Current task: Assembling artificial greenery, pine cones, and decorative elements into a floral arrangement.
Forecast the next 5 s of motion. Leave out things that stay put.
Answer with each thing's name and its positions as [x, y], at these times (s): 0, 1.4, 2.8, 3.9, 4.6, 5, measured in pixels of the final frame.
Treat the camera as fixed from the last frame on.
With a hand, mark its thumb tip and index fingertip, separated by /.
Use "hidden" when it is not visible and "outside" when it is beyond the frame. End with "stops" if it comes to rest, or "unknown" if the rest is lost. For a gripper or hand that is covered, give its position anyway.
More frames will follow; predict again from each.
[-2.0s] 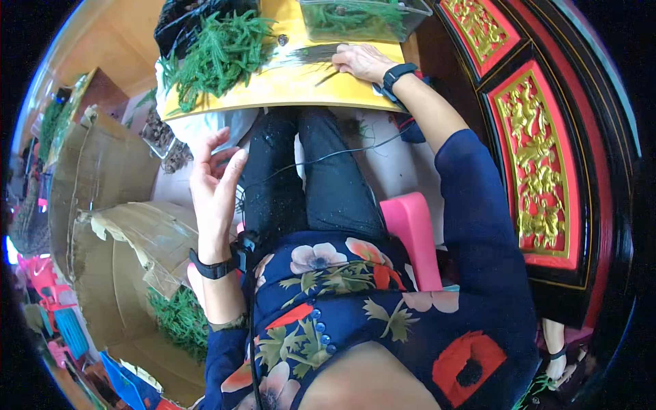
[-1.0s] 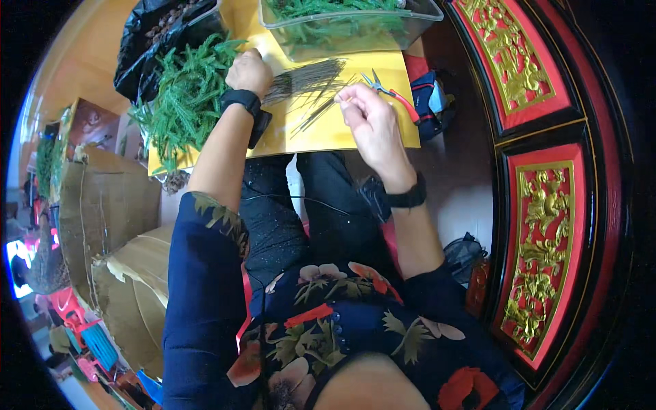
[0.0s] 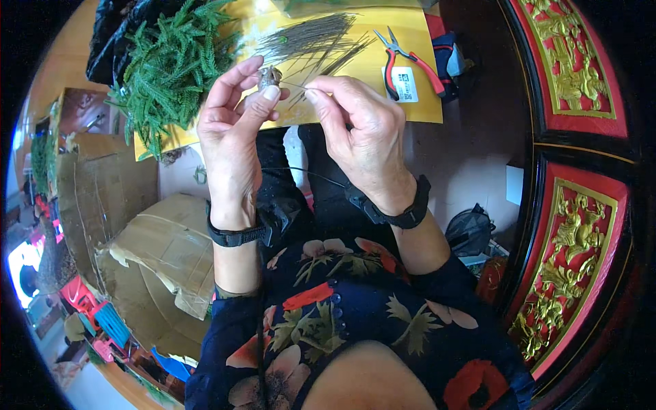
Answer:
small brown pine cone: [269, 79] [289, 94] [291, 134] [303, 132] [297, 126] [289, 134]
thin brown wire: [293, 85] [302, 92] [277, 113] [305, 101] [307, 112] [298, 111]
left hand: [274, 92]/[257, 61] [277, 96]/[282, 74] [267, 119]/[288, 116] [298, 117]/[302, 100] [292, 112]/[305, 120] [287, 126]/[301, 133]
right hand: [318, 93]/[317, 85] [317, 101]/[315, 92] [325, 109]/[321, 103] [313, 112]/[308, 112] [315, 109]/[313, 103] [314, 118]/[305, 111]

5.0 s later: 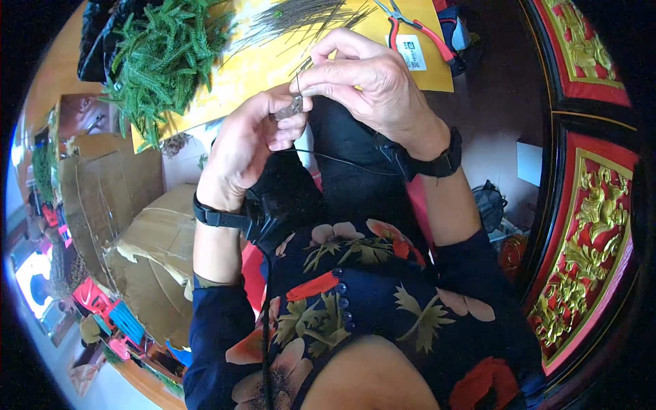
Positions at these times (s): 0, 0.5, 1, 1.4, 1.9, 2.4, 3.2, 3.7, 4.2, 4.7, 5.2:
small brown pine cone: [290, 107] [294, 97] [293, 114] [292, 129] [297, 121] [301, 113] [321, 120] [319, 123] [301, 137] [301, 145] [302, 153]
thin brown wire: [298, 82] hidden hidden hidden hidden [309, 88] [323, 89] [323, 91] [293, 109] hidden hidden
green artificial pine sprig: hidden hidden hidden [102, 101] [102, 101] [102, 101] [121, 89] [94, 116] [220, 94] [259, 103] [242, 107]
left hand: [288, 99]/[303, 106] [299, 101]/[288, 105] [292, 103]/[303, 107] [293, 113]/[313, 122] [317, 115]/[304, 111] [298, 113]/[279, 105] [127, 91]/[124, 92] [85, 124]/[82, 118] [183, 134]/[188, 99] [217, 135]/[219, 100] [202, 130]/[208, 117]
right hand: [316, 88]/[306, 81] [313, 89]/[311, 81] [323, 100]/[294, 77] [322, 108]/[308, 103] [326, 103]/[326, 100] [323, 98]/[314, 95] [334, 98]/[326, 97] [336, 98]/[326, 96] [316, 106]/[302, 106] [309, 117]/[297, 118] [306, 129]/[306, 122]

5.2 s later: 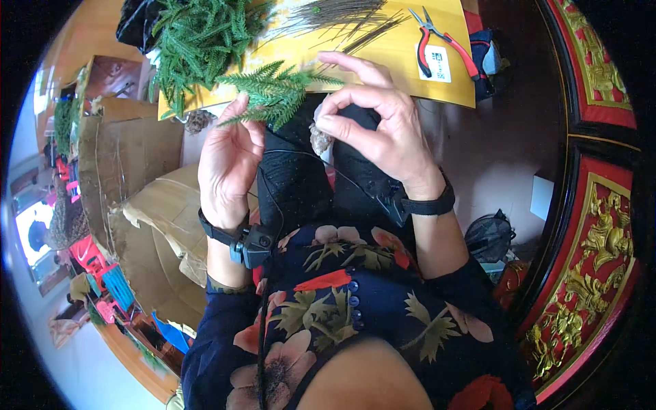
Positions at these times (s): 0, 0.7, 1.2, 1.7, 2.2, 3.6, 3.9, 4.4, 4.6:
small brown pine cone: [321, 139] [324, 134] [354, 102] [311, 140] [334, 159] hidden hidden hidden [313, 112]
thin brown wire: hidden hidden [364, 70] [336, 100] [310, 132] [304, 101] [308, 99] [303, 107] [302, 104]
green artificial pine sprig: [272, 90] [295, 99] [283, 99] [284, 89] [317, 144] [302, 94] [305, 94] [311, 99] [306, 99]
left hand: [229, 105]/[237, 94] [260, 102]/[239, 74] [257, 98]/[262, 95] [271, 97]/[268, 89] [299, 118]/[305, 89] [281, 96]/[285, 94] [278, 95]/[285, 92] [288, 99]/[299, 91] [273, 96]/[286, 84]
right hand: [329, 116]/[329, 110] [331, 114]/[330, 115] [379, 74]/[355, 65] [318, 119]/[318, 120] [330, 138]/[332, 134] [327, 110]/[329, 101] [331, 110]/[336, 103] [323, 111]/[324, 100] [317, 117]/[316, 102]

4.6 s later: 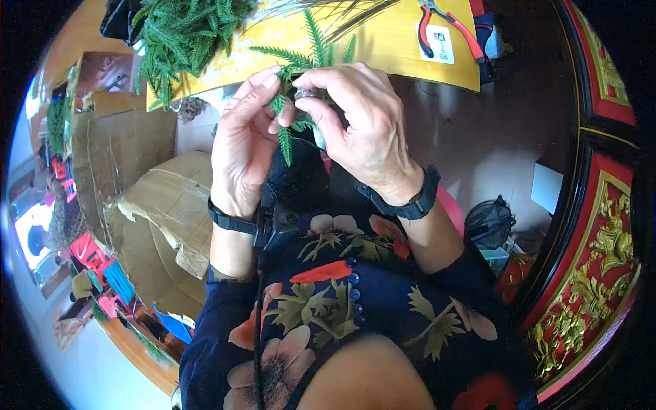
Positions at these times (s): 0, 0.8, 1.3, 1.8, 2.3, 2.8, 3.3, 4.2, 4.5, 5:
small brown pine cone: [305, 95] [306, 90] [312, 83] [306, 90] [312, 114] [297, 141] [291, 146] [264, 159] [274, 152] [276, 133]
thin brown wire: [293, 87] [289, 77] [286, 70] [275, 75] [300, 92] [295, 106] hidden hidden hidden hidden
green artificial pine sprig: [297, 82] [293, 80] [303, 77] [300, 71] [305, 98] [319, 136] [308, 148] [294, 167] [306, 154] [289, 108]
red-handled pliers: [440, 19] [440, 19] [440, 19] [440, 19] [440, 19] [440, 19] [440, 19] hidden hidden [425, 14]
left hand: [262, 80]/[276, 67] [258, 84]/[278, 60] [281, 88]/[288, 66] [280, 88]/[278, 74] [294, 100]/[297, 89] [283, 107]/[292, 104] [293, 113]/[303, 118] [277, 123]/[285, 124] [281, 123]/[285, 120] [279, 103]/[278, 102]
right hand: [310, 100]/[308, 85] [312, 94]/[316, 75] [313, 92]/[333, 53] [302, 99]/[330, 49] [309, 87]/[310, 85] [304, 102]/[299, 96] [297, 109]/[299, 107] [300, 116]/[286, 106] [305, 112]/[303, 102] [392, 33]/[423, 11]

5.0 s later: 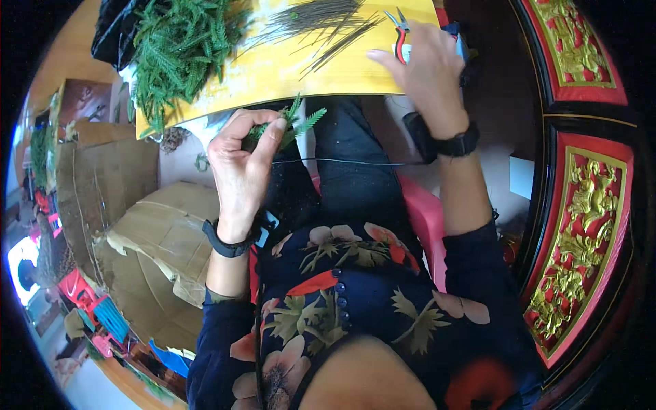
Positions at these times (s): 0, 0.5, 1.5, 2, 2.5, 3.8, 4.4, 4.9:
small brown pine cone: [279, 151] [278, 136] [263, 143] [265, 154] hidden [267, 130] [268, 128] [258, 130]
green artificial pine sprig: [287, 128] [296, 131] [286, 140] [293, 162] [282, 127] [281, 128] [278, 128] [273, 131]
red-handled pliers: [402, 34] [407, 32] [317, 108] [311, 105] [313, 101] [317, 110] [310, 106] [308, 106]
left hand: [278, 124]/[276, 123] [279, 110]/[281, 105] [257, 115]/[262, 102] [272, 127]/[280, 119] [272, 112]/[273, 104] [263, 113]/[264, 101] [261, 110]/[264, 98] [254, 106]/[260, 95]
right hand: [374, 54]/[400, 31] [393, 43]/[408, 38] [325, 124]/[330, 97] [328, 108]/[316, 84] [315, 121]/[323, 106] [326, 127]/[339, 113] [317, 125]/[329, 107] [314, 121]/[325, 101]

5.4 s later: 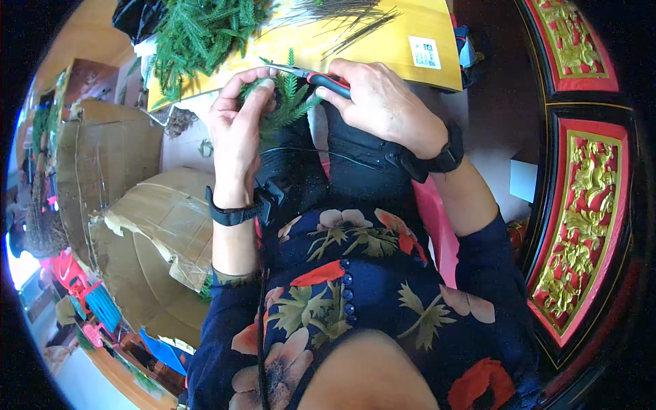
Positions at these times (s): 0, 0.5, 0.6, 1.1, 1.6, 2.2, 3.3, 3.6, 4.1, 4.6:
small brown pine cone: [268, 104] [235, 95] [235, 99] [237, 106] [242, 104] [239, 101] [254, 100] [254, 97] [268, 81] outside
green artificial pine sprig: [284, 106] [256, 113] [256, 116] [258, 112] [261, 109] [268, 113] [276, 123] [282, 119] [285, 100] outside
red-handled pliers: [315, 79] [263, 61] [255, 64] [281, 70] [287, 73] [292, 69] [303, 77] [304, 77] [314, 65] outside
left hand: [267, 82]/[270, 69] [232, 77]/[244, 73] [229, 79]/[240, 76] [232, 90]/[235, 76] [235, 85]/[237, 77] [235, 83]/[237, 80] [249, 82]/[260, 81] [253, 78]/[257, 76] [267, 88]/[271, 65] [288, 62]/[274, 41]
right hand: [325, 93]/[335, 78] [300, 53]/[300, 41] [297, 49]/[297, 35] [307, 93]/[299, 75] [317, 93]/[306, 82] [322, 88]/[307, 72] [330, 91]/[312, 75] [320, 92]/[320, 77] [338, 79]/[329, 69] outside

